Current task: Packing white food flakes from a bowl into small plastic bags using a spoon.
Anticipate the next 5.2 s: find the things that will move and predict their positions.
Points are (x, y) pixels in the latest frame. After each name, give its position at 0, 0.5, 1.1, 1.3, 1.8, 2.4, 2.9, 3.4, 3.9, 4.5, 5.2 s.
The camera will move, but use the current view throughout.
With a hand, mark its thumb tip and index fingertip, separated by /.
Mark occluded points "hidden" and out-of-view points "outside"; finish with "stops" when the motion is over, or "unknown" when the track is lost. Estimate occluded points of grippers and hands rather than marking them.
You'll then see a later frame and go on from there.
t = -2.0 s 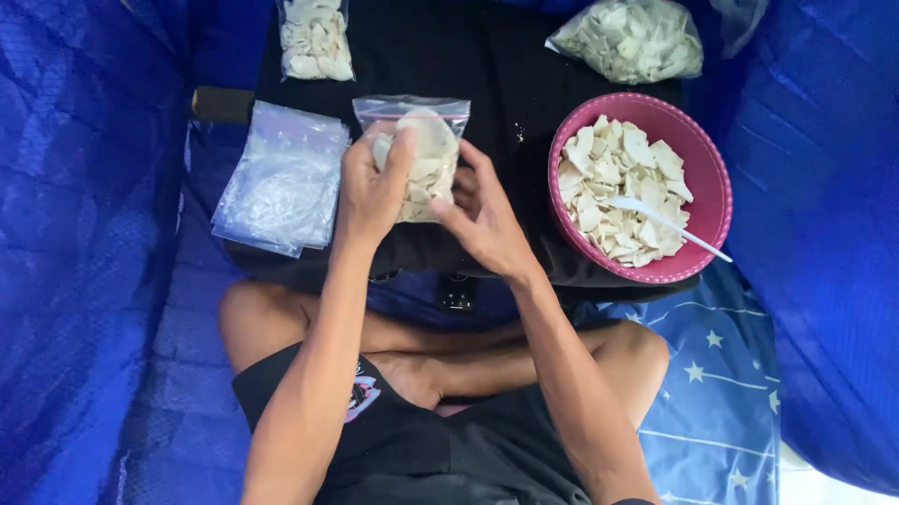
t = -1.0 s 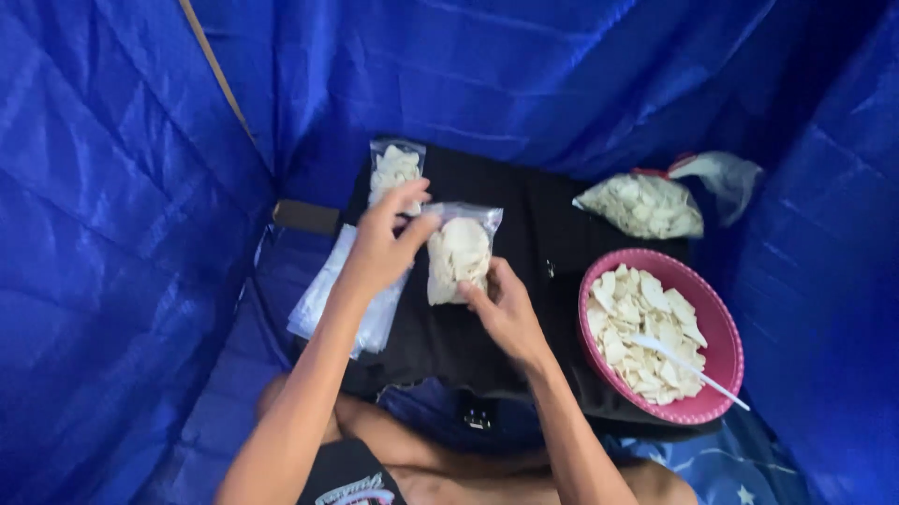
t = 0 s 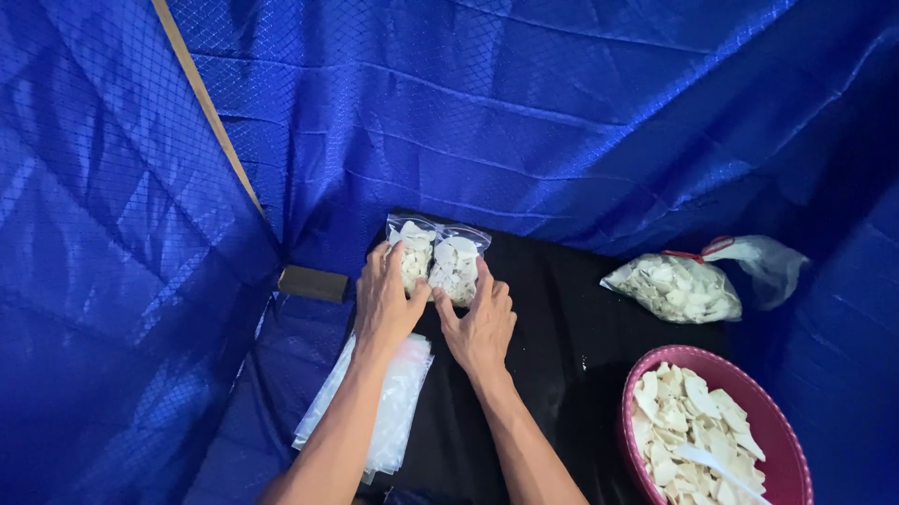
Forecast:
small clear zip bag: (389, 397) (389, 397) (389, 397) (382, 423) (387, 437) (479, 413) (548, 460) (553, 488) outside outside outside
left hand: (422, 284)/(402, 244) (399, 284)/(385, 259) (353, 352)/(363, 336) (358, 355)/(367, 337) (382, 385)/(378, 380) (422, 400)/(417, 380) (449, 430)/(442, 393) (511, 470)/(554, 387) outside/(526, 488) outside (503, 446)/(485, 378)
right hand: (438, 290)/(480, 260) (474, 289)/(495, 273) (412, 374)/(418, 348) (412, 367)/(417, 354) (421, 361)/(429, 362) (522, 363)/(521, 366) (549, 418)/(544, 409) (565, 444)/(507, 441) (599, 483)/outside (633, 504)/outside outside/(576, 458)

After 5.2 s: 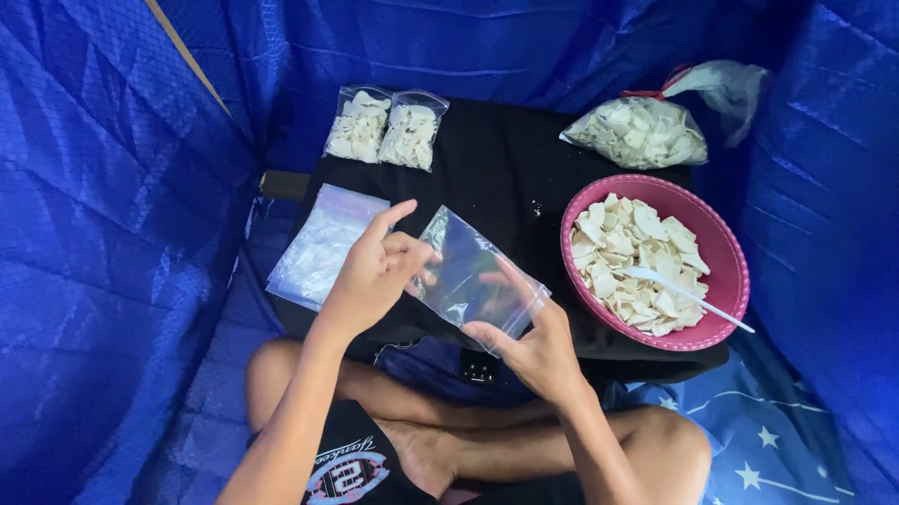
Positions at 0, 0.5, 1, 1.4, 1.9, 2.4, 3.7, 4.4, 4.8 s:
small clear zip bag: (475, 276) (479, 282) (470, 294) (466, 295) (464, 336) (462, 320) (464, 287) (485, 291) (501, 337)
left hand: (427, 254)/(413, 206) (414, 274)/(401, 216) (442, 279)/(412, 235) (433, 277)/(446, 267) (462, 308)/(468, 308) (447, 294)/(449, 260) (416, 274)/(393, 247) (400, 278)/(372, 249) (501, 371)/(525, 281)
right hand: (463, 332)/(495, 257) (470, 341)/(505, 263) (465, 349)/(492, 278) (518, 340)/(499, 317) (508, 313)/(519, 272) (497, 295)/(487, 303) (521, 297)/(516, 298) (540, 301)/(573, 306) (521, 344)/(499, 315)

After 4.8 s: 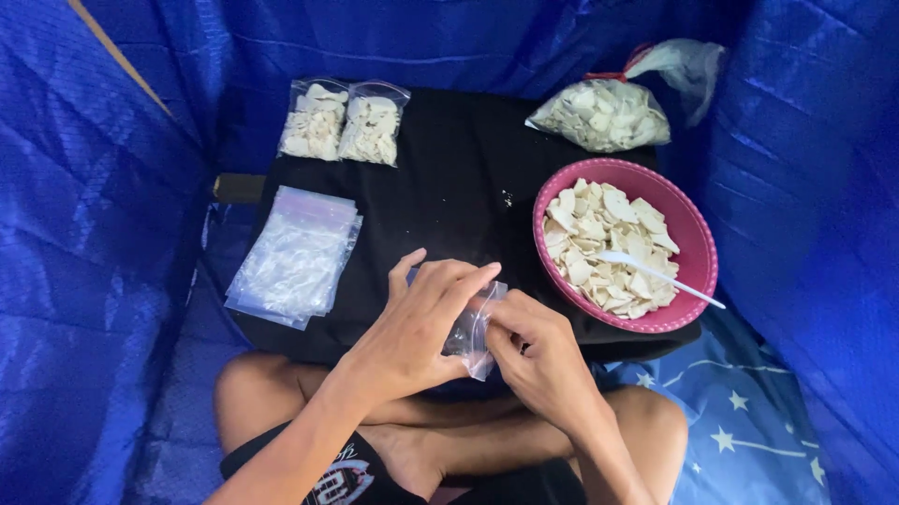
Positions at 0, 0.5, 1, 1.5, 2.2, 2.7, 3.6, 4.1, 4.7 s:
small clear zip bag: (471, 328) (474, 329) (473, 291) (503, 238) (515, 256) (518, 258) (514, 255) (517, 254) (510, 247)
white plastic spoon: (657, 275) (657, 275) (657, 275) (633, 265) (653, 259) (671, 254) (627, 255) (654, 252) hidden
left hand: (473, 362)/(491, 270) (478, 355)/(505, 274) (497, 322)/(498, 256) (531, 280)/(518, 192) (546, 305)/(538, 214) (547, 306)/(540, 217) (543, 306)/(537, 215) (546, 313)/(534, 205) (548, 295)/(529, 202)
right hand: (491, 334)/(467, 307) (469, 325)/(491, 337) (524, 305)/(498, 293) (652, 284)/(650, 286) (622, 246)/(622, 257) (701, 258)/(681, 263) (644, 265)/(629, 272) (679, 260)/(658, 264) (534, 283)/(548, 283)

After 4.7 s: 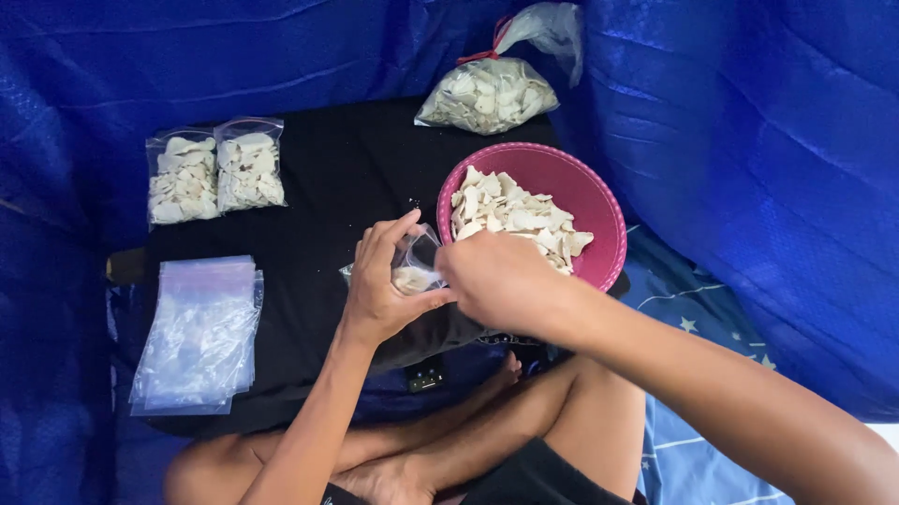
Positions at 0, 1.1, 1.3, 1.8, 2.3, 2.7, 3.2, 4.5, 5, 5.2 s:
small clear zip bag: (413, 262) (420, 265) (420, 264) (419, 263) (418, 263) (418, 264) (416, 262) (397, 251) (364, 255) (351, 243)
white plastic spoon: hidden (512, 239) (548, 223) (524, 245) (511, 241) (473, 237) (527, 204) (458, 202) (448, 208) (560, 215)
left hand: (462, 300)/(420, 213) (461, 297)/(424, 213) (462, 298)/(424, 214) (461, 297)/(422, 212) (460, 297)/(421, 213) (461, 296)/(418, 210) (458, 287)/(410, 210) (444, 270)/(383, 194) (411, 265)/(316, 194) (395, 266)/(318, 167)
right hand: (446, 292)/(463, 286) (542, 240)/(523, 247) (571, 224)/(573, 234) (549, 240)/(539, 246) (533, 239)/(519, 250) (492, 239)/(491, 244) (545, 204)/(539, 205) (480, 209)/(472, 202) (467, 208)/(473, 235) (576, 215)/(574, 222)

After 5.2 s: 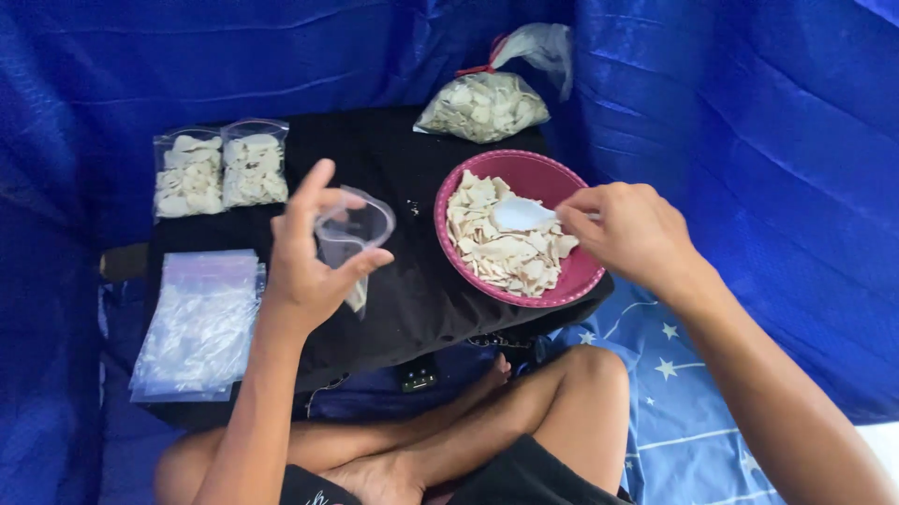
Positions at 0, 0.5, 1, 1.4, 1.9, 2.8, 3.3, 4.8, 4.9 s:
small clear zip bag: (353, 237) (414, 250) (424, 258) (421, 259) (409, 272) (414, 264) stops
white plastic spoon: (551, 215) (550, 242) (531, 232) (491, 228) (463, 205) (503, 226) (467, 229) (496, 229) (485, 228)
left hand: (393, 259)/(323, 165) (451, 283)/(406, 200) (460, 299)/(414, 206) (457, 297)/(411, 206) (396, 237)/(409, 232) (436, 270)/(410, 210) (431, 265)/(412, 211) (398, 250)/(413, 212) (392, 249)/(412, 212)
right hand: (567, 216)/(566, 223) (563, 239)/(560, 243) (545, 237)/(540, 238) (505, 232)/(507, 233) (484, 211)/(480, 205) (520, 225)/(520, 228) (485, 231)/(486, 228) (516, 231)/(515, 236) (502, 231)/(499, 232)

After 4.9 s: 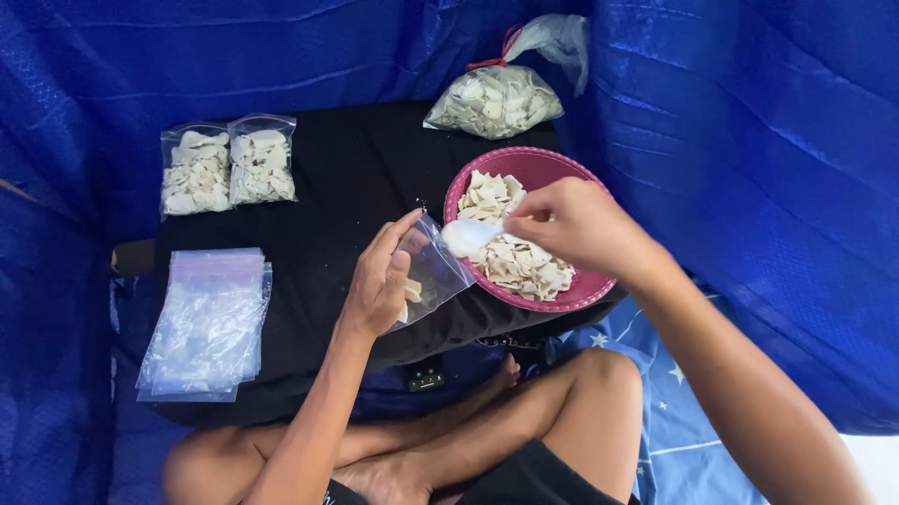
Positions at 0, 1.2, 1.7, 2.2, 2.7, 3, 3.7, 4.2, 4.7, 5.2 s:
small clear zip bag: (426, 271) (425, 271) (425, 275) (408, 249) (402, 232) (406, 220) (389, 225) (384, 229) (387, 240) (385, 222)
white plastic spoon: (497, 230) (484, 234) (496, 208) (432, 193) (435, 147) (472, 134) (451, 164) (441, 169) (440, 165) (449, 152)
left hand: (402, 252)/(422, 213) (395, 247)/(420, 212) (421, 244)/(427, 228) (367, 237)/(372, 226) (414, 281)/(351, 230) (415, 281)/(325, 233) (388, 272)/(339, 233) (365, 266)/(363, 246) (369, 269)/(370, 280) (377, 271)/(340, 231)
right hand: (515, 233)/(511, 233) (505, 236)/(503, 235) (512, 208)/(517, 209) (428, 219)/(458, 224) (422, 194)/(457, 198) (461, 177)/(486, 183) (438, 205)/(455, 213) (458, 212)/(458, 211) (457, 212)/(454, 210) (435, 201)/(451, 200)

